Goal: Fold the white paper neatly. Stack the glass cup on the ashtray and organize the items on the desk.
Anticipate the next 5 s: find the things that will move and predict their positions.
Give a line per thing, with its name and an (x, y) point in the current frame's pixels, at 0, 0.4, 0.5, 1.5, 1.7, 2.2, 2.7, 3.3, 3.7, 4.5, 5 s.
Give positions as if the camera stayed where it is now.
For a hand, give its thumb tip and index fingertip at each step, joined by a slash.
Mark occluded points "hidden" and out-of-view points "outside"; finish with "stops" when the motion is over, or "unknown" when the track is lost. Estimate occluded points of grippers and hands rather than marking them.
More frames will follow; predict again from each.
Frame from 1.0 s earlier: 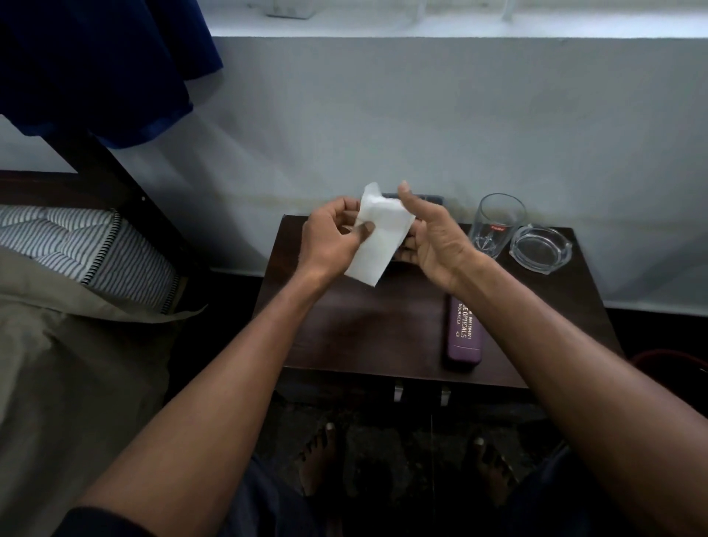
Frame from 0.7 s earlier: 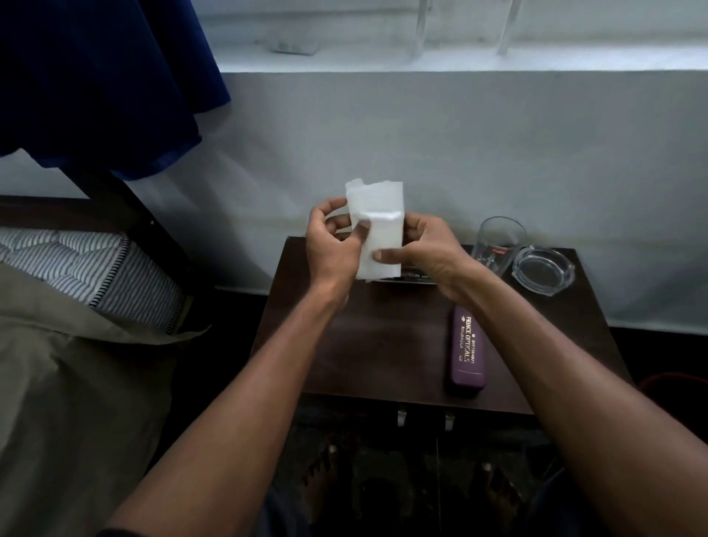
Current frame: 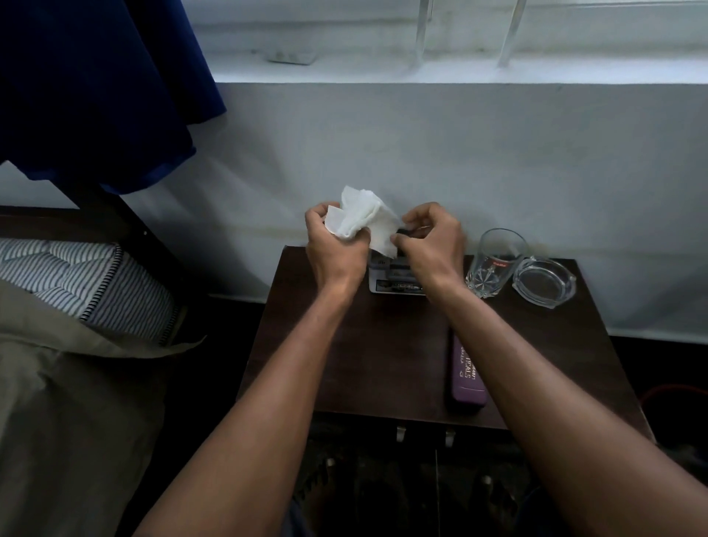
white paper tissue: (365, 218) (362, 217) (360, 215) (370, 233) stops
clear glass cup: (494, 262) (494, 262) (494, 262) (494, 262) (494, 262) (500, 256) (567, 248) (562, 264) (550, 264) stops
purple glasses case: (467, 368) (467, 368) (467, 368) (467, 368) (467, 368) (467, 368) (467, 368) (467, 368) (467, 368) (465, 361) (470, 284)
left hand: (366, 232)/(336, 213) (377, 233)/(374, 235) (376, 230)/(376, 234) (384, 246)/(389, 213) (419, 251)/(426, 230) (481, 280)/(477, 241) (519, 290)/(515, 271) (522, 300)/(520, 279) (535, 304)/(515, 277) (465, 352)/(444, 362) (476, 321)/(477, 302)
right hand: (395, 240)/(404, 222) (397, 258)/(379, 234) (397, 254)/(385, 227) (402, 242)/(399, 227) (431, 244)/(424, 225) (480, 266)/(521, 231) (540, 246)/(577, 230) (538, 265)/(572, 245) (521, 264)/(571, 234) (471, 351)/(486, 361) (479, 305)/(470, 293)

